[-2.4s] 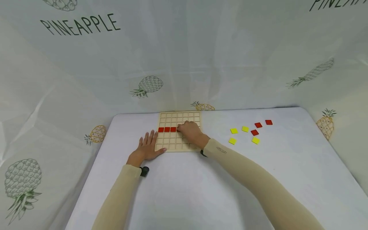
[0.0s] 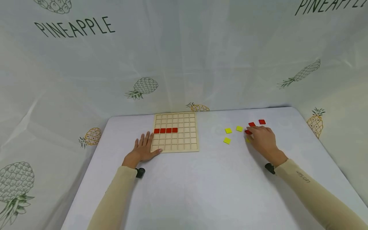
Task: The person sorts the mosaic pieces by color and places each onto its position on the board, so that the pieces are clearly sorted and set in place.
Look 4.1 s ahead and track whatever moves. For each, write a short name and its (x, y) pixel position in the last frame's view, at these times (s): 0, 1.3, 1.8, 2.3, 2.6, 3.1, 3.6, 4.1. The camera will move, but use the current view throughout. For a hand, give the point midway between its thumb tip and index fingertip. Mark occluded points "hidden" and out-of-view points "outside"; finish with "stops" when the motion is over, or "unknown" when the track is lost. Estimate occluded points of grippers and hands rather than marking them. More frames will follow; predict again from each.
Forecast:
red square tile: (248, 132) (244, 132) (242, 132) (230, 130) (222, 129) (210, 130) (197, 130) (189, 130)
right hand: (251, 134) (248, 134) (246, 133) (234, 131) (225, 130) (212, 130) (199, 130) (191, 130)

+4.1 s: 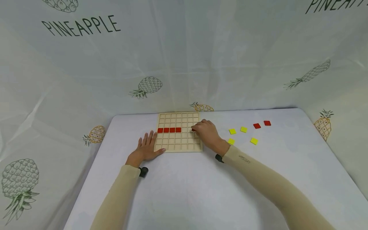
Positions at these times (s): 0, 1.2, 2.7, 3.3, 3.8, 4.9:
red square tile: (193, 130) (183, 129) stops
right hand: (195, 130) (184, 130) (187, 133) (206, 130) (231, 129) (256, 127)

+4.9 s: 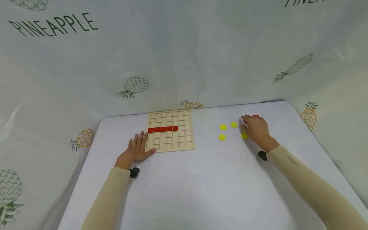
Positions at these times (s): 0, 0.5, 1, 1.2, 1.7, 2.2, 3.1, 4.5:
red square tile: (245, 121) (245, 121) (246, 120) (246, 120) (243, 121) (241, 121) (239, 119) (190, 126)
right hand: (245, 122) (246, 121) (247, 122) (248, 121) (247, 121) (244, 122) (242, 119) (191, 127)

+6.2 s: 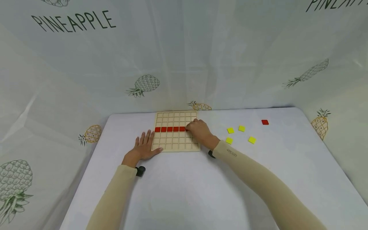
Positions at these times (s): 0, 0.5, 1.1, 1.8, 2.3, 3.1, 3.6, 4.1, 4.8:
red square tile: (265, 122) (265, 122) (265, 122) (265, 122) (265, 122) (265, 122) (265, 121) (261, 124) (249, 122)
right hand: (189, 131) (191, 131) (212, 131) (240, 130) (259, 128) (273, 127) (269, 125) (264, 125) (252, 122)

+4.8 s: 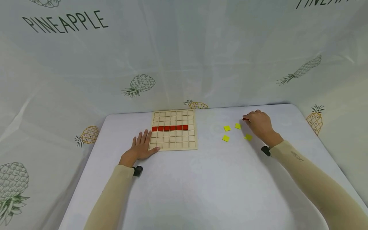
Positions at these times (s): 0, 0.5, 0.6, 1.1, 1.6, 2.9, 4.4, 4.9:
red square tile: (245, 119) (225, 122) (220, 123) (204, 126) (195, 127) (190, 127) stops
right hand: (248, 120) (227, 123) (223, 124) (206, 127) (195, 128) (192, 129) (228, 138) (229, 142)

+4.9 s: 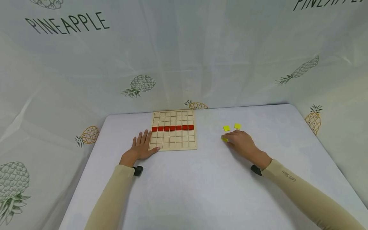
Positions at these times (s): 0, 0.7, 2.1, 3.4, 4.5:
yellow square tile: (225, 140) (224, 142) (204, 137) (161, 135) (153, 135)
right hand: (228, 142) (227, 144) (206, 139) (160, 136) (152, 134)

